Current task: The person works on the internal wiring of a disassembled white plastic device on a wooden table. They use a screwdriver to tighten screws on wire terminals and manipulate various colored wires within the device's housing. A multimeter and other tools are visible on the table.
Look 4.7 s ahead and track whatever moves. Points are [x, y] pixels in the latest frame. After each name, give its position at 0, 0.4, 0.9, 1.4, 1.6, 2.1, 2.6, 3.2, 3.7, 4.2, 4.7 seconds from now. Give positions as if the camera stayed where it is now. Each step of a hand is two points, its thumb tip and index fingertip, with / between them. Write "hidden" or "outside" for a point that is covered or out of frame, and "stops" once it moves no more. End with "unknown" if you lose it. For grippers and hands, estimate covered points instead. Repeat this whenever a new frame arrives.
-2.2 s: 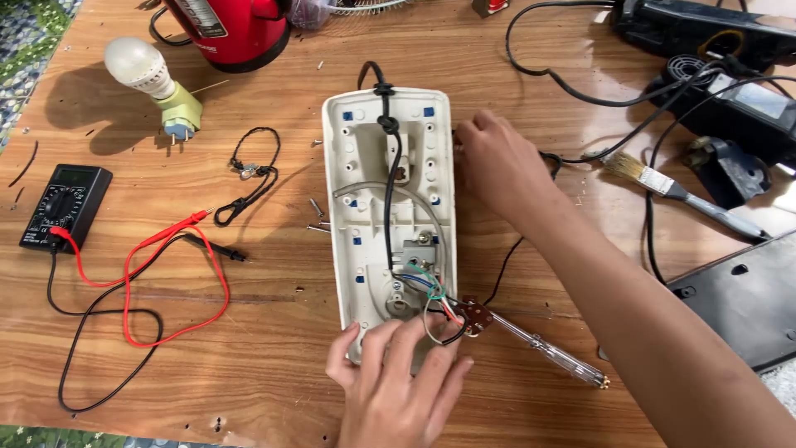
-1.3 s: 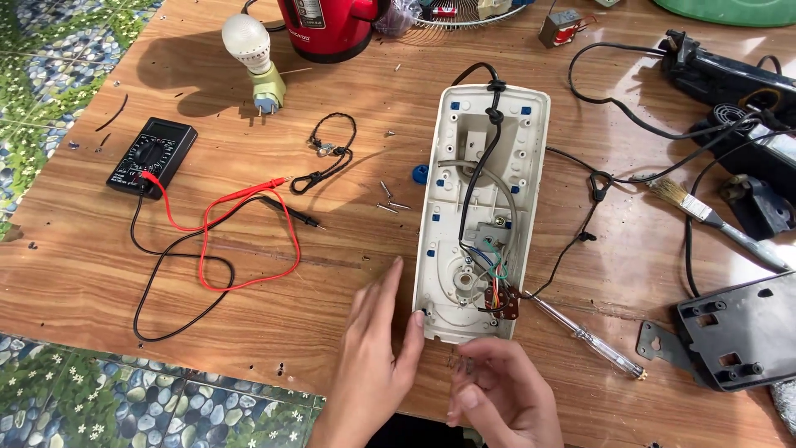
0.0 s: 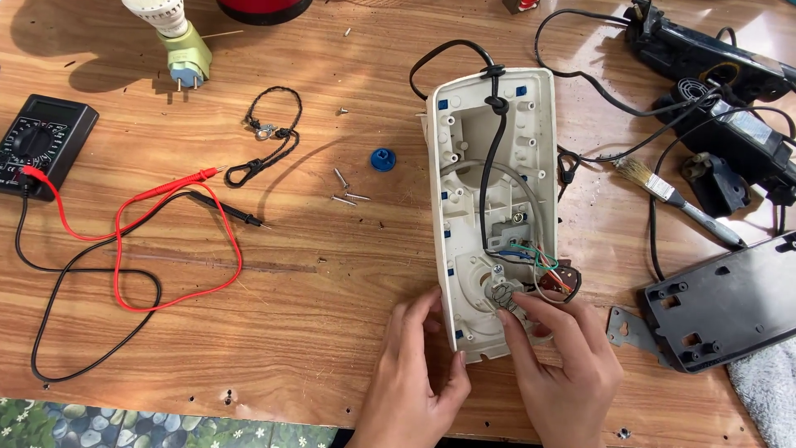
left hand: [459, 357]/[440, 290] [458, 357]/[439, 290] [459, 358]/[440, 292] [458, 358]/[440, 293] [459, 356]/[439, 292] [459, 358]/[441, 292] [466, 352]/[441, 292] [499, 317]/[501, 308] [509, 312]/[505, 309] stops
right hand: [504, 309]/[520, 298] [501, 315]/[503, 299] [506, 305]/[512, 298] [504, 306]/[519, 299] [497, 309]/[519, 299] [496, 309]/[510, 295] [514, 308]/[519, 299] [523, 300]/[523, 297] [521, 299]/[532, 308] [522, 306]/[520, 296] [525, 312]/[515, 292]

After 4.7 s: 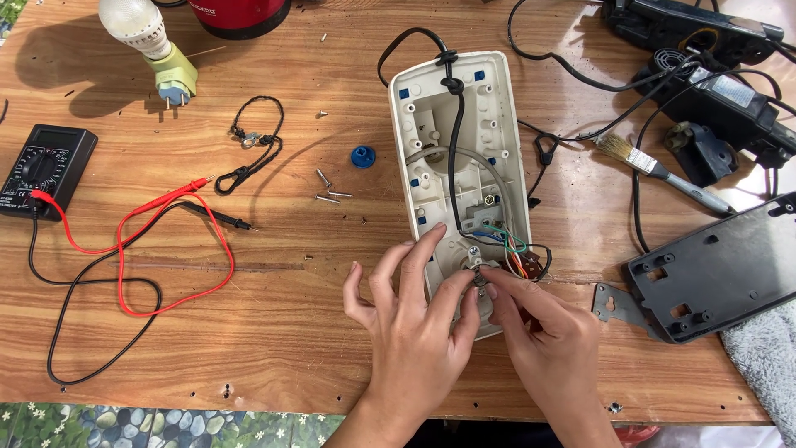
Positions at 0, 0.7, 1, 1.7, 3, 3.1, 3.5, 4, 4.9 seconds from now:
white plastic device housing: [461, 197] [460, 195] [461, 199] [464, 209] [450, 201] [448, 201] [446, 199] [444, 197] [446, 191]
small gray plastic pivot piece: hidden hidden hidden hidden [485, 296] [482, 293] [478, 289] [478, 284] [477, 268]
left hand: [472, 286]/[468, 284] [475, 282]/[469, 287] [471, 274]/[463, 268] [455, 276]/[466, 288] [468, 280]/[462, 279] [467, 281]/[461, 278] [460, 277]/[456, 277] [443, 261]/[448, 281] [443, 257]/[454, 257]
right hand: [496, 291]/[485, 272] [495, 288]/[494, 276] [495, 291]/[490, 277] [643, 228]/[643, 242] [475, 310]/[493, 293] [475, 306]/[490, 290] [480, 301]/[483, 282] [487, 299]/[484, 289] [463, 314]/[474, 278]

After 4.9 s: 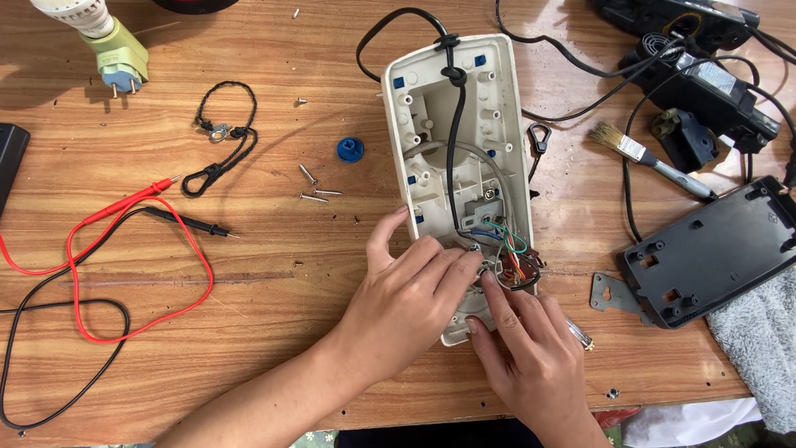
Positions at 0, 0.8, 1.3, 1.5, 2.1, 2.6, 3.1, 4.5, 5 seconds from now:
left hand: [457, 261]/[469, 261] [460, 267]/[484, 257] [482, 263]/[487, 258] [468, 265]/[489, 258] [467, 259]/[489, 269] [468, 264]/[480, 272] [457, 266]/[476, 262] [453, 264]/[479, 256] [462, 270]/[485, 276]
right hand: [474, 316]/[486, 279] [509, 310]/[492, 275] [511, 307]/[492, 274] [513, 306]/[492, 275] [515, 309]/[494, 277] [509, 310]/[491, 274] [507, 310]/[491, 276] [480, 316]/[486, 276] [497, 312]/[486, 277]

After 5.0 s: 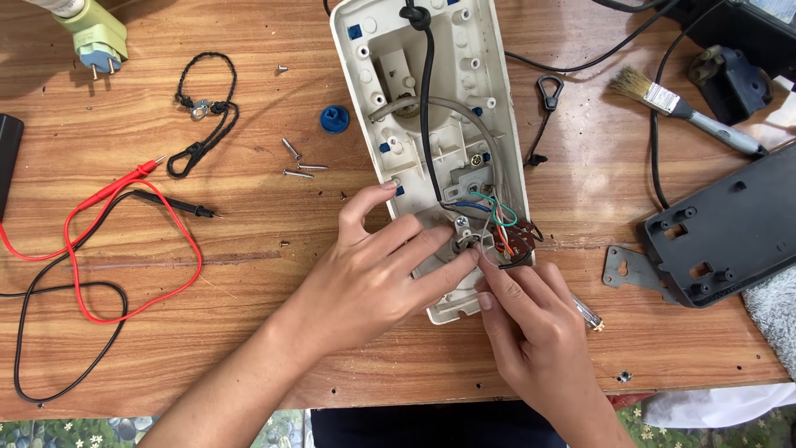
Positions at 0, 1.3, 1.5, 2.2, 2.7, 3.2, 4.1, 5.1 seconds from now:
metal coil spring: [466, 246] [481, 237] [482, 235] [489, 240] [469, 270] [467, 252] [472, 245] [483, 244]
small gray plastic pivot piece: [475, 246] [483, 237] [484, 236] [493, 237] [476, 266] [481, 248] [479, 247] [490, 251]
left hand: [442, 249]/[469, 254] [438, 253]/[435, 245] [260, 162]/[268, 143] outside outside outside [447, 282]/[450, 270] [436, 251]/[444, 262]
right hand: [489, 292]/[477, 254] [498, 285]/[489, 252] [498, 283]/[486, 247] [502, 279]/[497, 245] [481, 291]/[477, 275] [489, 292]/[482, 257] [494, 299]/[489, 256] [495, 262]/[507, 263]

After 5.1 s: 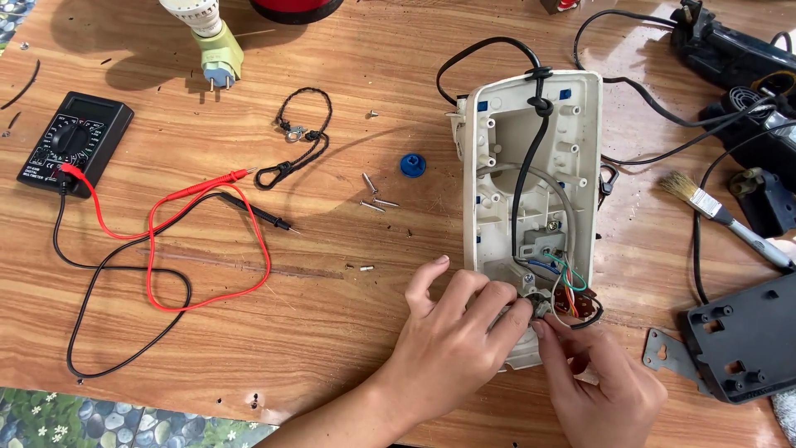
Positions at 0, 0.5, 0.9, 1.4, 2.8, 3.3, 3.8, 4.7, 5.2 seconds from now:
small gray plastic pivot piece: [540, 311] [541, 313] [539, 316] [539, 318] hidden hidden [534, 399] [551, 426] [585, 447]
black cord with metal ring and clip: [297, 137] [297, 137] [297, 137] [297, 137] [297, 137] [298, 134] [308, 129] outside outside
right hand: [543, 323]/[556, 326] [544, 320]/[555, 307] [537, 319]/[551, 318] [538, 322]/[555, 317] unknown

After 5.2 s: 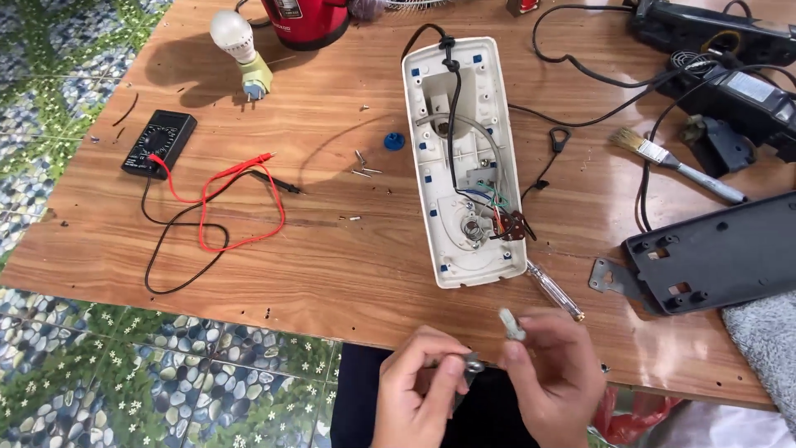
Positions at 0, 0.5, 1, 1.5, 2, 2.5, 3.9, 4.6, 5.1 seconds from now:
white plastic device housing: [463, 164] [463, 164] [463, 164] [463, 164] [463, 164] [463, 164] [457, 143] stops
small gray plastic pivot piece: [511, 325] [526, 364] [511, 351] [521, 345] [501, 338] [489, 260] [485, 241] [486, 241] [484, 265]
black cord with metal ring and clip: [473, 367] [511, 346] [499, 338] [505, 341] [489, 342] [478, 294] [479, 277] [477, 275] [470, 293]
left hand: [456, 353]/[463, 354] [504, 346]/[504, 338] [490, 329]/[493, 333] [499, 337]/[501, 327] [481, 325]/[480, 324] [443, 236]/[438, 224] [453, 206]/[456, 214] [446, 207]/[456, 217] [455, 211]/[461, 215]
right hand: [509, 341]/[522, 324] [528, 381]/[542, 366] [511, 367]/[523, 354] [514, 361]/[536, 333] [502, 356]/[508, 324] [492, 269]/[494, 254] [487, 251]/[498, 240] [490, 253]/[502, 238] [485, 274]/[496, 260]

